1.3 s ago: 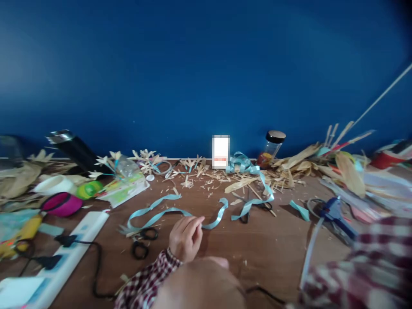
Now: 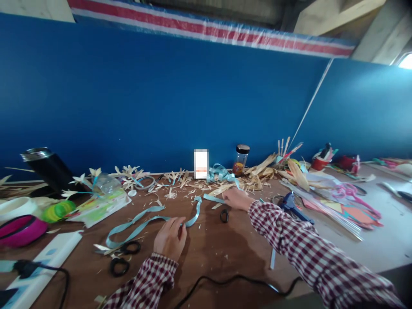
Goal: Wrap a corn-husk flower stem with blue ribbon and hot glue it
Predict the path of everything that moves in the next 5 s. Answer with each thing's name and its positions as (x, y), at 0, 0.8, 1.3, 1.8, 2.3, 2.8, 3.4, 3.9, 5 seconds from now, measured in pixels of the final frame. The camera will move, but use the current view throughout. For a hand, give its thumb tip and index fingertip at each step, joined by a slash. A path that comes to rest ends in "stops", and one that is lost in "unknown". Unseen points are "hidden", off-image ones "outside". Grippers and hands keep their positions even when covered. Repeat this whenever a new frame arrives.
light blue ribbon strip: (143, 226) (143, 226) (136, 230) (138, 230) (148, 220) (155, 218) (153, 218) (153, 217) (148, 222)
left hand: (182, 225)/(185, 219) (182, 227)/(186, 228) (178, 222)/(183, 222) (176, 224)/(174, 236) (194, 212)/(193, 200) (213, 210)/(211, 220) (209, 209)/(208, 221) (206, 207)/(207, 219) (208, 217)/(208, 227)
right hand: (223, 201)/(224, 197) (210, 186)/(211, 184) (177, 205)/(175, 211) (188, 192)/(189, 197) (205, 200)/(206, 203) (212, 206)/(212, 209) (206, 203)/(207, 201) (210, 200)/(208, 201) (216, 197)/(215, 197)

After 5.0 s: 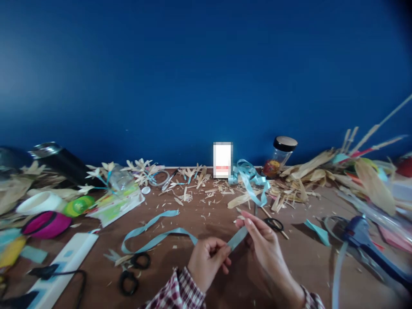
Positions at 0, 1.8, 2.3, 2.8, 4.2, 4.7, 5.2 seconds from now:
light blue ribbon strip: (158, 239) (164, 227) stops
left hand: (232, 245)/(231, 255) (129, 201)/(129, 208) (128, 194)/(124, 188) (153, 198)/(151, 201) (210, 244)/(214, 239) (242, 250)/(244, 242) (239, 246)/(244, 238)

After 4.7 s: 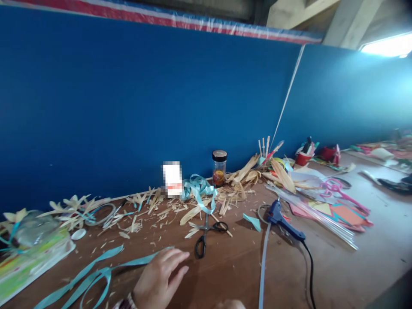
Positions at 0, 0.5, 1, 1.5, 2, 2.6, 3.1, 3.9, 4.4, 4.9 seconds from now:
tangled light blue ribbon bundle: (200, 189) (200, 189) (200, 189) (200, 189) (200, 189) (200, 189) (191, 184) (198, 189) stops
piece of dried corn husk: (191, 215) (191, 215) (187, 218) (197, 202) (200, 192) (199, 183) (196, 183) (190, 184) (194, 179) (189, 190)
left hand: (186, 265)/(189, 255) (183, 261)/(188, 251) (184, 267)/(189, 265) unknown

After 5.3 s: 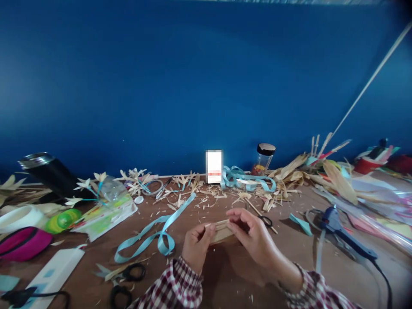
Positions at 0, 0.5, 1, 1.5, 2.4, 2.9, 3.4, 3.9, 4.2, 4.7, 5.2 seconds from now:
piece of dried corn husk: (221, 231) (225, 237) (224, 237) (226, 246) (223, 237) (221, 233) (222, 233) (220, 232) (221, 233) (221, 229) (220, 233)
left hand: (215, 225)/(220, 227) (224, 235)/(224, 234) (223, 236)/(222, 241) (221, 236)/(226, 244) (225, 235)/(225, 249) (219, 228)/(222, 241) (217, 234)/(218, 234) (224, 234)/(223, 231) (218, 228)/(217, 228) (213, 226)/(211, 226) (223, 236)/(220, 233)
right hand: (230, 224)/(227, 217) (233, 226)/(232, 221) (229, 230)/(227, 226) (226, 232)/(226, 238) (226, 232)/(225, 230) (228, 226)/(225, 225) (224, 231)/(225, 234) (221, 239)/(222, 237) (226, 228)/(226, 229) (230, 222)/(231, 226) (230, 225)/(230, 229)

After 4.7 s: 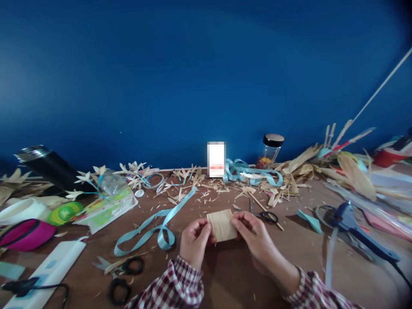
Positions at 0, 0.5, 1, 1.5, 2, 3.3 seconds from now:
piece of dried corn husk: (222, 226) (221, 230) (220, 227) (217, 231) (220, 229) (214, 238)
left hand: (213, 222)/(211, 222) (224, 233)/(221, 230) (212, 220)/(212, 227) (209, 221)/(209, 228) (217, 224)/(216, 225) (223, 232)/(220, 237)
right hand: (231, 219)/(233, 222) (232, 221)/(232, 225) (233, 219)/(233, 224) (228, 223)/(231, 230) (231, 221)/(233, 226) (223, 233)/(226, 237)

